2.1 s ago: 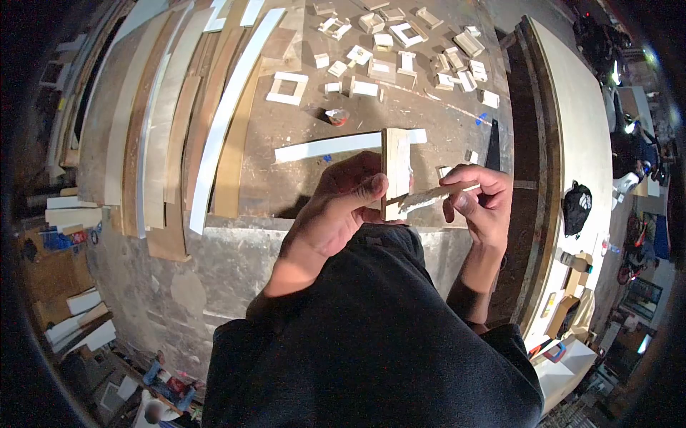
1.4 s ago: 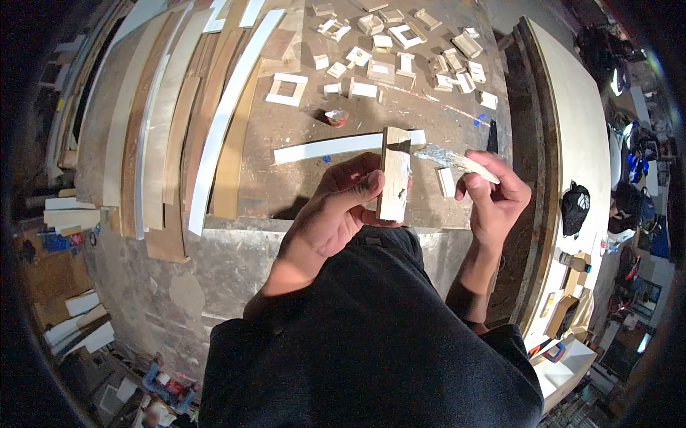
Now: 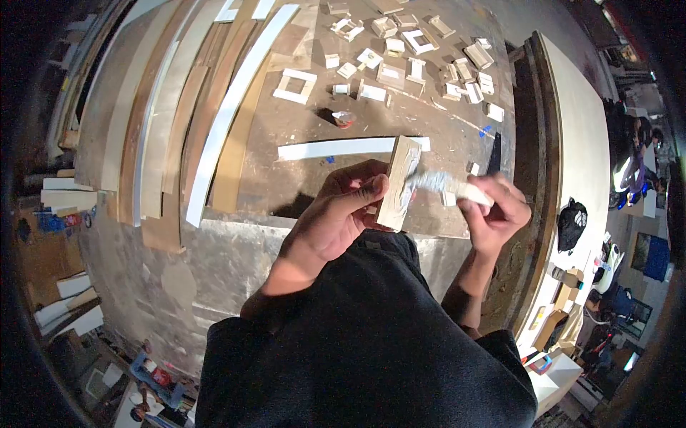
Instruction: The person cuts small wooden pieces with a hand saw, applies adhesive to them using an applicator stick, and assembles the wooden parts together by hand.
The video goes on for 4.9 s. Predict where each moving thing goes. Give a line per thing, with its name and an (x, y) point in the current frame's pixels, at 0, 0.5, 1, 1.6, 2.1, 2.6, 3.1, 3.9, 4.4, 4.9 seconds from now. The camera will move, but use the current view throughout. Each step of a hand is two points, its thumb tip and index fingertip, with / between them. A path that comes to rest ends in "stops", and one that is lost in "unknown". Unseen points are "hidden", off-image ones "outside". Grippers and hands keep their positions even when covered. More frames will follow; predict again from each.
narrow plywood piece: (399, 183) (391, 179) (377, 183) (426, 188) (482, 188) (492, 178) (474, 180) (405, 163) (372, 170) (353, 174)
wooden glue applicator stick: (450, 186) (445, 160) (429, 151) (469, 153) (514, 158) (523, 178) (505, 180) (449, 166) (403, 125) (381, 132)
left hand: (382, 178)/(394, 173) (376, 174)/(388, 167) (352, 185)/(365, 172) (414, 192)/(420, 177) (470, 194)/(472, 174) (481, 184)/(485, 169) (464, 188)/(468, 170) (398, 174)/(399, 154) (358, 185)/(369, 169) (336, 186)/(348, 166)
right hand: (458, 195)/(470, 176) (450, 174)/(461, 153) (431, 166)/(442, 143) (475, 163)/(481, 139) (516, 167)/(516, 148) (523, 198)/(524, 171) (508, 199)/(507, 172) (455, 183)/(453, 157) (415, 141)/(414, 116) (394, 139)/(389, 117)

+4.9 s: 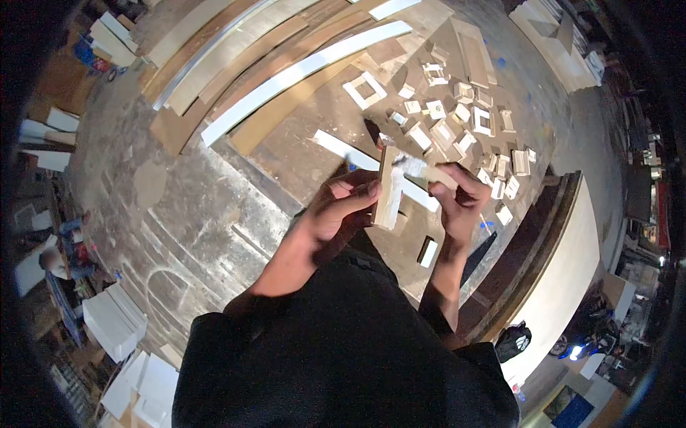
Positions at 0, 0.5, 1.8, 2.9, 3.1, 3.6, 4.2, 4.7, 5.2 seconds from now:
narrow plywood piece: (388, 187) (306, 169) (269, 177) (341, 228) (384, 232) (424, 266) (429, 258) (414, 212) (375, 156)
wooden glue applicator stick: (426, 171) (458, 185) hidden (383, 139) stops
white-faced wooden block: (428, 254) (428, 254) (428, 254) (428, 254) (428, 253) (458, 274) (457, 286) (474, 254) (430, 210)
left hand: (373, 187)/(387, 180) (295, 167)/(303, 164) (257, 180)/(264, 171) (332, 228)/(334, 221) (380, 234)/(383, 224) (418, 269)/(421, 261) (425, 260)/(427, 251) (404, 211)/(410, 201) (366, 155)/(370, 142)
right hand: (431, 183)/(438, 165) (464, 198)/(465, 193) (387, 140)/(395, 145) (428, 247)/(447, 242) (414, 261)/(439, 241) (449, 305)/(480, 253) (466, 329)/(466, 268) (486, 288)/(483, 235) (459, 204)/(437, 173)

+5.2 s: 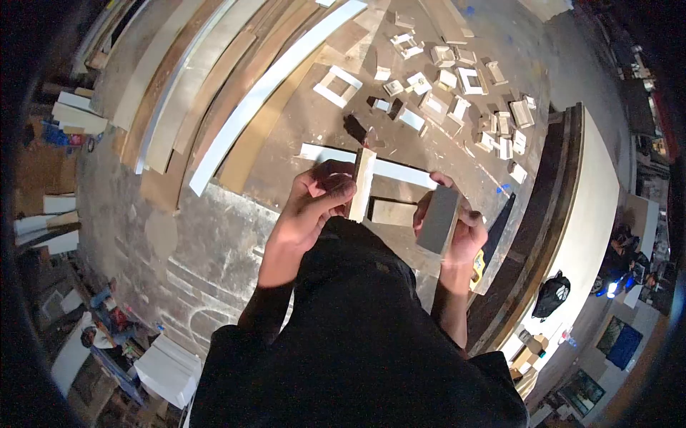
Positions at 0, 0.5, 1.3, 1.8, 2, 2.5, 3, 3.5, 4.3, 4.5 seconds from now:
narrow plywood piece: (362, 185) (362, 169) (367, 165) (370, 164) (350, 158) (330, 159) (367, 190) (380, 204) (390, 214) (391, 214)
white-faced wooden block: (439, 219) (433, 188) (411, 169) (410, 171) (415, 173) (420, 187) (409, 204) (408, 214) (414, 225) (414, 225)
left hand: (351, 188)/(353, 169) (357, 175)/(359, 137) (358, 170)/(367, 124) (368, 210)/(366, 124) (348, 201)/(344, 121) (324, 195)/(324, 118) (359, 234)/(366, 140) (370, 249)/(383, 152) (381, 271)/(390, 162) (379, 270)/(389, 163)
right hand: (470, 214)/(438, 180) (451, 176)/(429, 147) (363, 217)/(412, 136) (368, 216)/(415, 137) (418, 175)/(422, 137) (412, 222)/(424, 151) (386, 272)/(426, 152) (380, 278)/(428, 166) (382, 288)/(437, 173) (383, 289)/(436, 176)

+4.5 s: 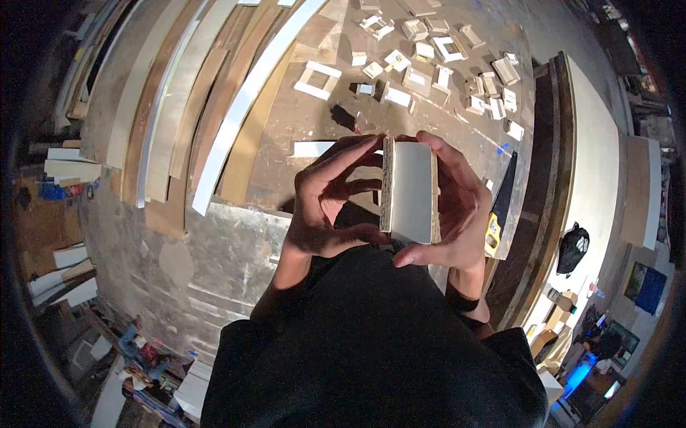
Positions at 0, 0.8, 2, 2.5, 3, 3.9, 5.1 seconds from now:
narrow plywood piece: (387, 184) (391, 187) (394, 178) (396, 173) (398, 174) (390, 165) (397, 163)
white-faced wooden block: (414, 192) (416, 194) (419, 183) (421, 183) (423, 185) (423, 182) (427, 180)
left hand: (387, 245)/(375, 134) (392, 247)/(378, 135) (397, 223)/(382, 141) (401, 214)/(385, 147) (401, 217)/(383, 148) (376, 202)/(381, 141) (390, 208)/(384, 136)
right hand: (394, 263)/(426, 137) (396, 262)/(429, 140) (402, 241)/(426, 142) (401, 231)/(422, 145) (404, 230)/(420, 148) (407, 239)/(445, 137) (407, 232)/(448, 137)

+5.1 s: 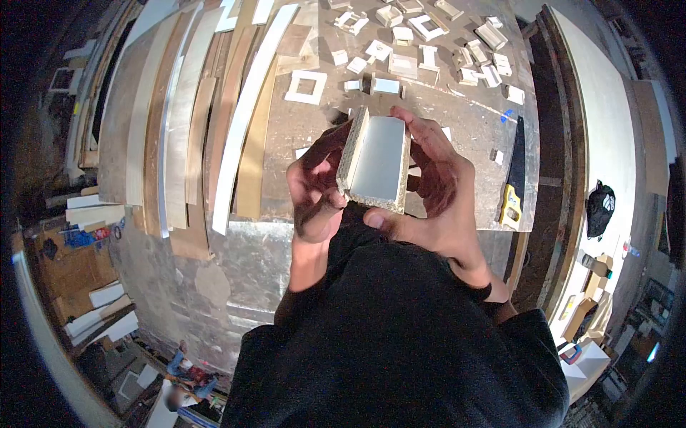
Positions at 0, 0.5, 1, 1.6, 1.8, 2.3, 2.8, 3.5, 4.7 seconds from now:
narrow plywood piece: (353, 150) (357, 152) (356, 154) (355, 165) (357, 165) (359, 165) (362, 165) (391, 141) (520, 197)
white-faced wooden block: (381, 160) (384, 159) (383, 163) (384, 173) (385, 174) (387, 174) (389, 174) (418, 150) (526, 183)
left hand: (344, 196)/(343, 127) (351, 195)/(344, 124) (349, 204)/(330, 119) (363, 226)/(350, 122) (364, 226)/(350, 122) (362, 224)/(342, 123) (367, 223)/(345, 124) (383, 195)/(364, 120) (551, 238)/(501, 149)
right hand: (367, 217)/(398, 111) (372, 214)/(393, 117) (375, 219)/(395, 116) (379, 231)/(393, 122) (381, 233)/(395, 123) (383, 231)/(395, 126) (388, 233)/(398, 125) (409, 198)/(411, 116) (566, 222)/(510, 169)

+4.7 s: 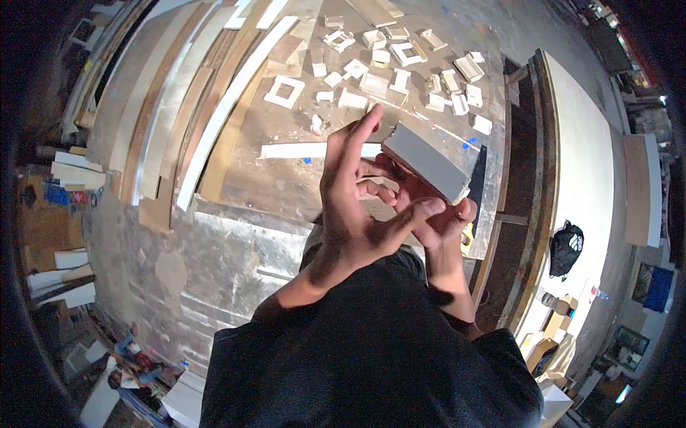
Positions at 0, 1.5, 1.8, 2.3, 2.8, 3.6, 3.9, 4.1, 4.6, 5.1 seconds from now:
narrow plywood piece: (420, 174) (476, 169) (476, 145) (465, 133) (459, 136) (471, 163) (473, 166) (476, 169) (480, 172) (482, 168)
white-faced wooden block: (428, 162) (484, 160) (489, 153) (478, 152) (461, 162) (485, 179) (487, 183) (488, 187) stops
left hand: (433, 196)/(377, 112) (504, 197)/(468, 120) (499, 194)/(450, 111) (450, 157)/(450, 134) (406, 140)/(466, 132) (477, 205)/(450, 147) (467, 203)/(448, 150) (476, 204)/(453, 148) (481, 201)/(461, 150) (486, 200)/(466, 148)
right hand: (474, 202)/(414, 151) (519, 204)/(475, 160) (506, 186)/(472, 128) (488, 206)/(505, 132) (503, 203)/(519, 146) (487, 224)/(509, 151) (491, 228)/(514, 156) (490, 232)/(513, 160) stops

